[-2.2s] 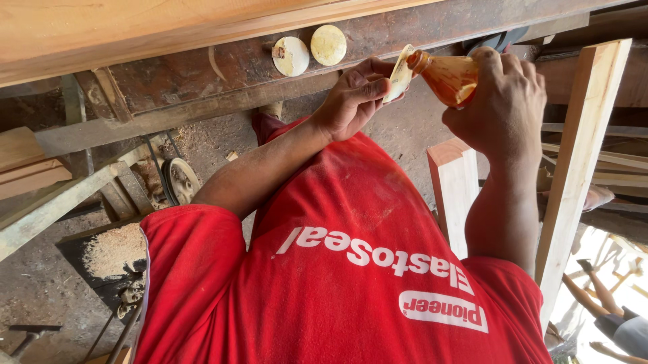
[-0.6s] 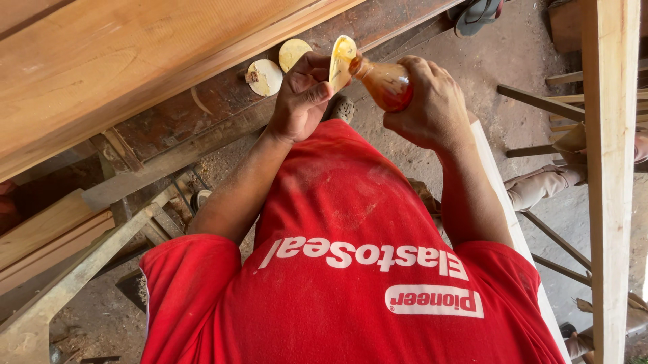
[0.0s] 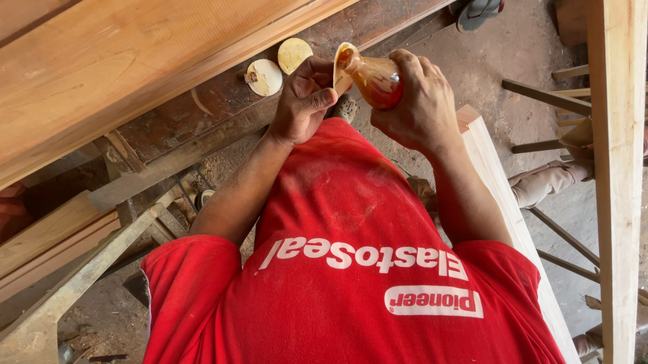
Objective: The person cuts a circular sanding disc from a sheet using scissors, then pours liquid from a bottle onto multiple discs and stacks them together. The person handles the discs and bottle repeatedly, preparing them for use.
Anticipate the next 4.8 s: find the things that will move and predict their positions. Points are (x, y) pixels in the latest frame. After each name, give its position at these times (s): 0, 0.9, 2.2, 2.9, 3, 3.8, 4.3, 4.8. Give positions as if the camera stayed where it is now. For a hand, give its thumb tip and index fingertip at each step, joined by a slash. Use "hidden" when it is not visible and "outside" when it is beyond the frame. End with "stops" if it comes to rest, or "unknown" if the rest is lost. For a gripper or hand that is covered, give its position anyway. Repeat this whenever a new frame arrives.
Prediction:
yellow P80 sanding disc: (343, 67) (339, 67) (347, 62) (344, 63) (341, 64) (313, 92) (313, 86) (319, 88)
glass glue bottle with orange label: (379, 81) (383, 81) (380, 87) (377, 84) (372, 86) (340, 104) (349, 101) (349, 106)
left hand: (332, 92)/(335, 69) (327, 88)/(331, 66) (335, 87)/(341, 46) (333, 91)/(337, 49) (332, 94)/(336, 50) (309, 112)/(318, 77) (307, 106)/(316, 70) (314, 109)/(320, 74)
right hand: (385, 107)/(399, 55) (390, 110)/(402, 58) (391, 109)/(396, 58) (382, 109)/(390, 55) (379, 111)/(385, 57) (354, 119)/(345, 73) (360, 118)/(353, 70) (361, 125)/(353, 77)

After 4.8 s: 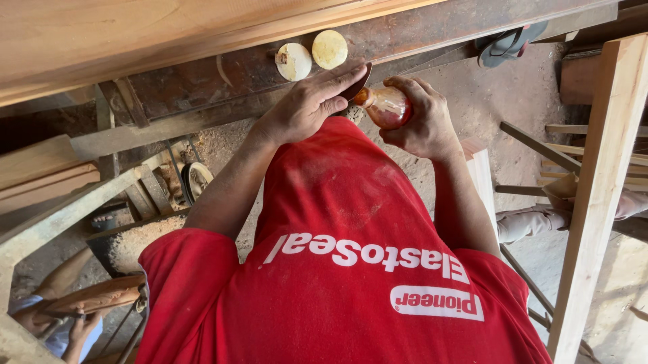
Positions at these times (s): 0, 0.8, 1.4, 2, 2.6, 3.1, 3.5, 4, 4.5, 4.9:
yellow P80 sanding disc: (357, 82) (210, 114) (222, 137) (295, 101) (296, 112) (269, 105) (261, 97) (271, 97) (255, 88) (257, 92)
glass glue bottle with orange label: (388, 106) (282, 86) (217, 73) (213, 69) stops
small brown bottle stopper: (280, 58) (280, 58) (280, 58) (290, 47) (186, 71) hidden hidden hidden hidden hidden
left hand: (346, 101)/(362, 69) (187, 131)/(205, 106) (204, 152)/(214, 130) (292, 111)/(285, 79) (284, 106)/(295, 90) (255, 100)/(257, 80) (249, 97)/(250, 76) (264, 95)/(252, 64) (258, 85)/(248, 60) (256, 83)/(256, 62)

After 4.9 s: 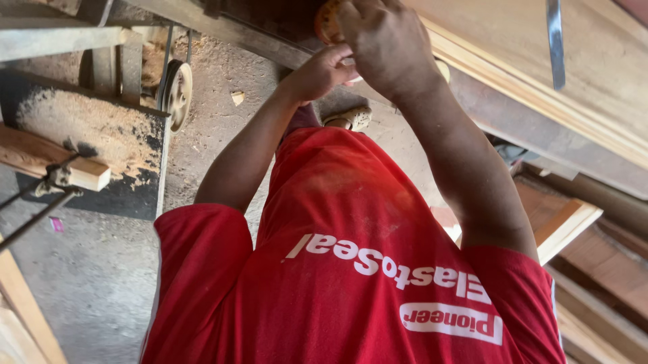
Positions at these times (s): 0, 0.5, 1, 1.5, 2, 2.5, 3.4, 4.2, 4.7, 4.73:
yellow P80 sanding disc: (353, 73) (391, 120) (421, 115) (447, 136) (472, 146) (468, 149) (479, 157) (481, 153) (494, 159) (495, 158)
round sanding backing pad: (442, 71) (442, 71) (457, 98) (495, 158) (520, 198) (546, 225) (549, 205) (564, 206) (564, 212) (565, 213)
left hand: (363, 67)/(370, 44) (394, 103)/(397, 82) (426, 100)/(427, 90) (447, 116)/(459, 116) (462, 132)/(482, 124) (455, 138)/(473, 133) (472, 160)/(489, 144) (469, 158)/(484, 143) (482, 163)/(499, 140) (483, 162)/(500, 139)
right hand: (356, 25)/(351, 5) (454, 99)/(454, 92) (458, 94)/(441, 83) (499, 148)/(463, 124) (512, 190)/(490, 157) (521, 219)/(504, 174) (476, 178)/(533, 171) (486, 176)/(543, 174) (486, 182)/(539, 178) (486, 184)/(540, 180)

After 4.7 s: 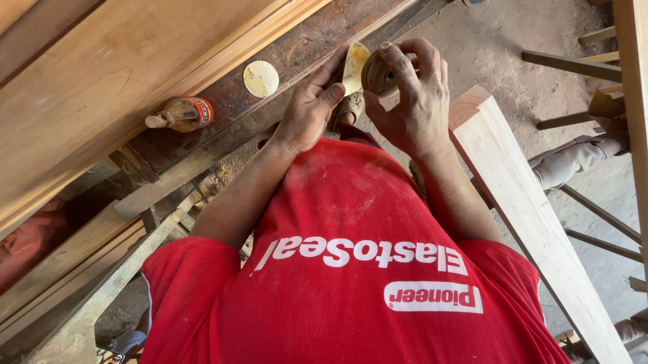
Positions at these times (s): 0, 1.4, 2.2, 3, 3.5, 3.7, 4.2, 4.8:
yellow P80 sanding disc: (354, 68) (354, 62) (352, 60) (350, 73) (354, 74) (358, 79) (358, 70) (361, 51)
round sanding backing pad: (380, 73) (383, 80) (355, 78) (365, 63) (371, 56) (380, 50) (390, 63) (376, 75)
left hand: (341, 86)/(345, 48) (338, 78)/(345, 40) (331, 73)/(354, 60) (332, 83)/(356, 47) (345, 76)/(363, 80) (345, 81)/(361, 55) (342, 80)/(352, 51) (344, 79)/(353, 40)
right hand: (371, 93)/(384, 48) (374, 99)/(386, 48) (349, 99)/(349, 55) (352, 88)/(375, 33) (354, 79)/(390, 21) (365, 71)/(405, 17) (380, 88)/(409, 32) (371, 100)/(385, 43)

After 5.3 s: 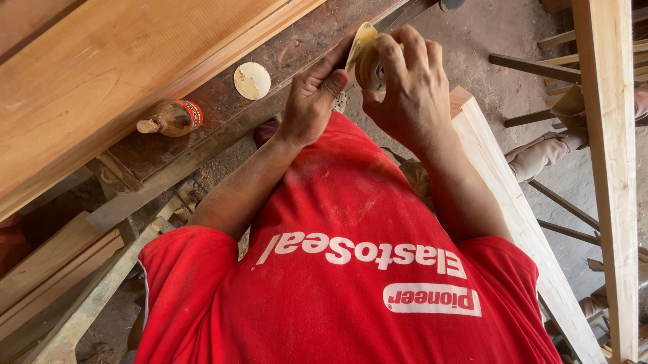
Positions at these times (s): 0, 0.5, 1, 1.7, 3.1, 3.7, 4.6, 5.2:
yellow P80 sanding disc: (359, 49) (349, 40) (375, 78) (452, 151) (517, 154) (511, 180) (507, 190) (499, 192)
round sanding backing pad: (372, 67) (409, 91) (436, 144) (453, 183) (513, 175) (522, 208) (527, 203) (533, 201)
left hand: (343, 75)/(350, 39) (325, 55)/(334, 23) (340, 69)/(366, 58) (437, 157)/(448, 134) (502, 156)/(513, 142) (504, 178)/(511, 164) (503, 191)/(510, 176) (501, 192)/(505, 177)
right hand: (374, 88)/(380, 39) (402, 115)/(421, 55) (464, 160)/(443, 113) (442, 195)/(467, 174) (498, 191)/(544, 172) (505, 213)/(546, 199) (506, 211)/(561, 195) (507, 208)/(571, 195)

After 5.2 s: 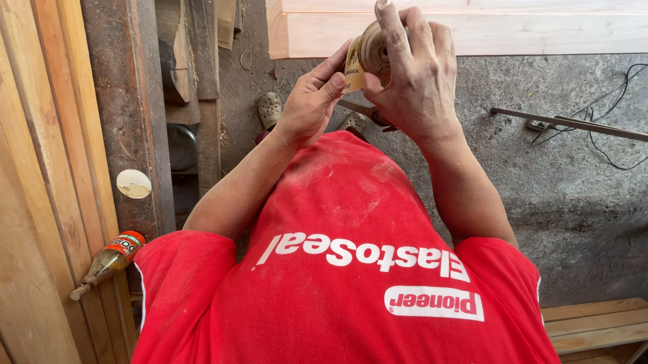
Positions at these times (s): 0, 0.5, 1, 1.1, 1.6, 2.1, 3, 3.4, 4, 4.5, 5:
yellow P80 sanding disc: (353, 69) (353, 53) (356, 53) (353, 60) (341, 48) (354, 73) (368, 65) (369, 64) (371, 62) (401, 57) (419, 56)
round sanding backing pad: (375, 50) (390, 68) (377, 61) (366, 55) (418, 95) (389, 90) (372, 67) (378, 64) (385, 61) (408, 58) (423, 61)
left hand: (342, 74)/(353, 42) (341, 68)/(346, 34) (342, 69)/(347, 34) (346, 71)/(350, 35) (319, 66)/(327, 31) (336, 79)/(347, 53) (361, 98)/(364, 35) (358, 112)/(368, 35) (340, 74)/(379, 42) (391, 119)/(395, 40) (410, 136)/(416, 44)
right hand: (376, 76)/(384, 7) (388, 91)/(396, 17) (378, 87)/(388, 21) (376, 80)/(386, 14) (449, 108)/(415, 45) (382, 113)/(410, 51) (367, 84)/(392, 28) (363, 86)/(399, 30) (366, 87)/(408, 29) (396, 77)/(416, 28) (429, 66)/(424, 26)

